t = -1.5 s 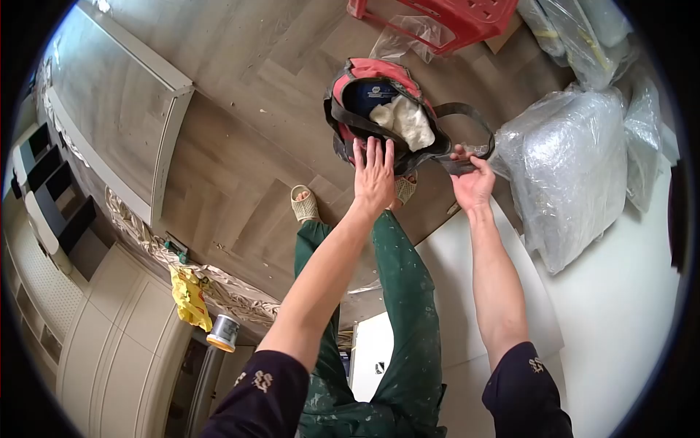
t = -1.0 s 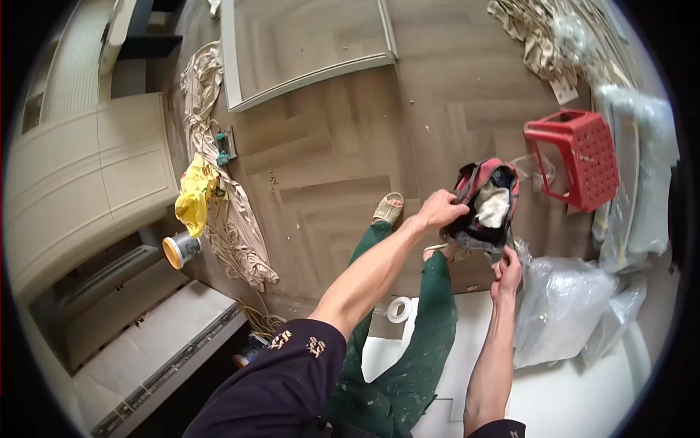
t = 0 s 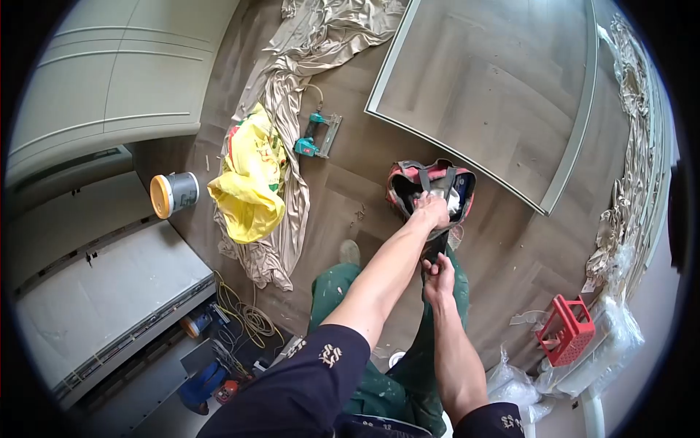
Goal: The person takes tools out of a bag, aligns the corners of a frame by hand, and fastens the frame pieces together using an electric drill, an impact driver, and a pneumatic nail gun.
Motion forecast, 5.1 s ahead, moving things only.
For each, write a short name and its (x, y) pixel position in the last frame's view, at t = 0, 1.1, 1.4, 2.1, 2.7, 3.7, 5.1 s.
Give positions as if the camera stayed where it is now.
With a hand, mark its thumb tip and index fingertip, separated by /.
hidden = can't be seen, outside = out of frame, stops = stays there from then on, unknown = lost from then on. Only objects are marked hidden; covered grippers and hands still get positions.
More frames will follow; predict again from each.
red and black tool bag: (431, 197) (424, 183) (424, 183) (425, 186) (423, 187) (423, 178) hidden
white cloth: (448, 200) hidden hidden hidden (427, 200) (409, 212) hidden
left hand: (442, 217)/(435, 212) (250, 85)/(254, 89) outside/(275, 2) (386, 106)/(391, 115) (403, 140)/(405, 145) (397, 142)/(404, 143) unknown
right hand: (442, 251)/(441, 257) (324, 175)/(320, 178) (313, 117)/(310, 118) (388, 199)/(391, 205) (419, 205)/(425, 214) (396, 224)/(400, 231) unknown

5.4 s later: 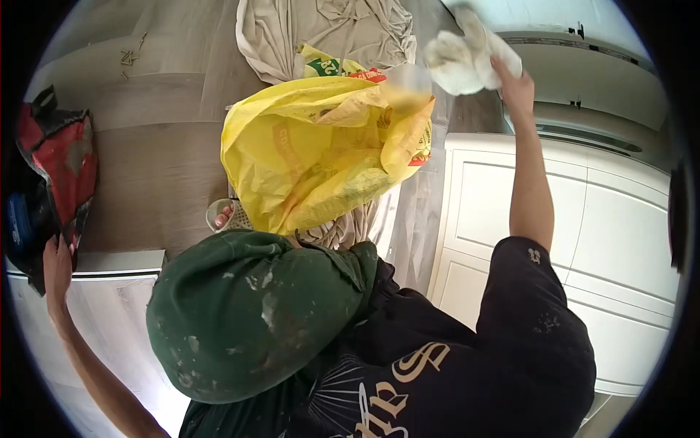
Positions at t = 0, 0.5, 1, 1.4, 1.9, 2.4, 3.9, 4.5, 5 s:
red and black tool bag: (49, 181) (43, 181) (26, 200) (33, 216) (51, 206) (37, 221) (44, 197) stops
white cloth: (468, 57) (429, 209) (415, 233) (415, 233) (415, 233) (415, 233) hidden hidden hidden
blue cordless drill: (20, 222) (20, 222) (20, 222) (20, 222) (20, 222) (20, 222) (138, 103) (136, 112) (136, 119)
black and grey impact driver: hidden hidden hidden hidden hidden hidden (30, 198) hidden (132, 111)
left hand: (63, 235)/(65, 238) (53, 234)/(53, 237) (78, 204)/(85, 234) (130, 247)/(115, 235) (155, 261)/(128, 227) (131, 275)/(109, 242) (46, 207)/(35, 193) unknown
right hand: (492, 59)/(504, 67) (445, 205)/(443, 211) (471, 191)/(484, 202) (54, 252)/(41, 250) unknown

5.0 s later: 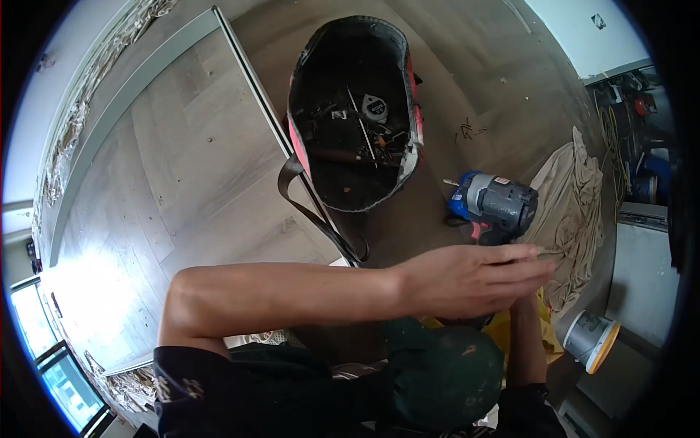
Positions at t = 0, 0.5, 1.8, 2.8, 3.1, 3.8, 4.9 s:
blue cordless drill: (464, 197) (464, 197) (503, 219) (573, 317) (559, 358) (543, 378) (470, 328)
black and grey impact driver: (498, 219) (550, 163) (542, 159) stops
drill bit with orange collar: hidden hidden hidden hidden (565, 160) (542, 182) (490, 148)
left hand: (492, 293)/(519, 285) (389, 151)/(388, 149) (388, 131)/(376, 128) (476, 60)/(470, 73) (584, 139)/(567, 151) (577, 180)/(558, 196) (512, 146)/(519, 192)
right hand: (502, 258)/(497, 236) (549, 146)/(557, 141) (492, 206)/(487, 212) (532, 266)/(541, 231) (511, 293)/(524, 246) (492, 305)/(502, 258) (452, 270)/(466, 246)

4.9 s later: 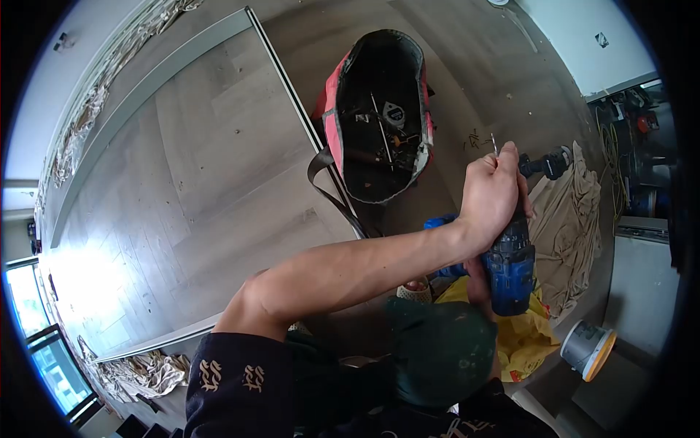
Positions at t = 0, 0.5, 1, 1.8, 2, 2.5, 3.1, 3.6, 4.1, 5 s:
red and black tool bag: (377, 116) (380, 104) (395, 102) (421, 98) stops
blue cordless drill: (490, 257) (501, 233) (441, 285) (381, 327) (375, 326) (376, 324) (376, 322) (375, 320) (373, 319) (380, 336)
drill bit with orange collar: (494, 145) (530, 152) (463, 208) (380, 265) (376, 264) (377, 262) (375, 261) (374, 259) (373, 257) (386, 278)
left hand: (511, 138)/(518, 175) (394, 169)/(396, 164) unknown
right hand: (462, 253)/(473, 234) (505, 245)/(513, 223) unknown

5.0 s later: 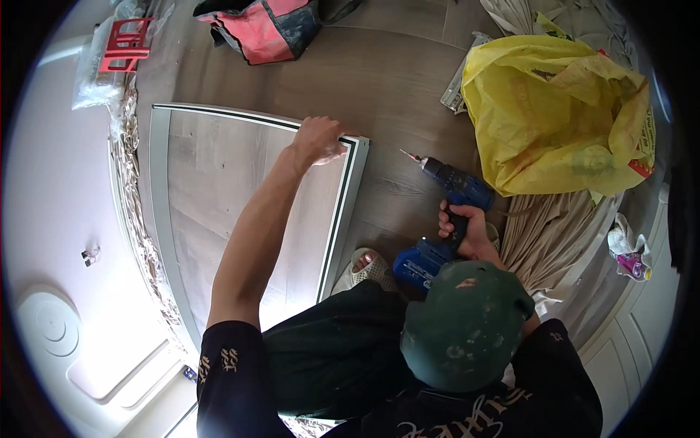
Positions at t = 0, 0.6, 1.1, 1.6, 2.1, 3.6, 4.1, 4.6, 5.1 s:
blue cordless drill: (448, 219) (407, 82) (411, 35) stops
black and grey impact driver: hidden outside outside outside outside outside outside (510, 135) (448, 237)
drill bit with orange collar: (410, 155) (370, 35) outside outside outside outside outside hidden hidden
left hand: (344, 149)/(357, 135) (128, 331)/(153, 291) (158, 77)/(186, 54) outside outside (378, 18)/(375, 21) (386, 17)/(381, 21) (371, 30)/(374, 30) (376, 174)/(383, 165)
right hand: (450, 206)/(441, 206) (399, 56)/(399, 61) (415, 12)/(415, 21) (414, 10)/(415, 27) (413, 9)/(414, 26) outside outside (508, 116)/(484, 69) (434, 233)/(423, 223)

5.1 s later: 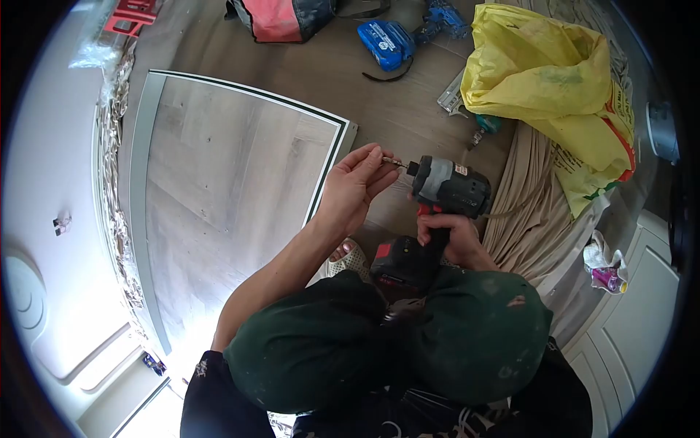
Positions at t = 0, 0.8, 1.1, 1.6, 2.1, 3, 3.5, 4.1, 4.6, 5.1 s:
black and grey impact driver: (435, 224) (422, 217) (402, 199) (395, 200) (396, 197) (388, 193) (387, 192) (505, 242) (517, 258) (511, 267)
metal screw: (385, 160) (379, 142) (366, 128) (361, 132) (361, 132) hidden hidden hidden hidden hidden
left hand: (374, 150)/(380, 145) (376, 151)/(366, 137) (308, 115)/(317, 98) (323, 124)/(338, 117) (338, 129)/(334, 119) (333, 126)/(349, 118) (332, 127)/(343, 121) (335, 130)/(341, 107) (348, 153)/(347, 127) (347, 150)/(347, 128)
right hand: (424, 217)/(413, 207) (421, 201)/(403, 193) (401, 180)/(387, 175) (389, 177)/(378, 174) (389, 173)/(384, 174) (380, 170)/(375, 170) (381, 171)/(372, 168) (522, 227)/(514, 219) (544, 295)/(538, 292) (513, 306)/(507, 306)

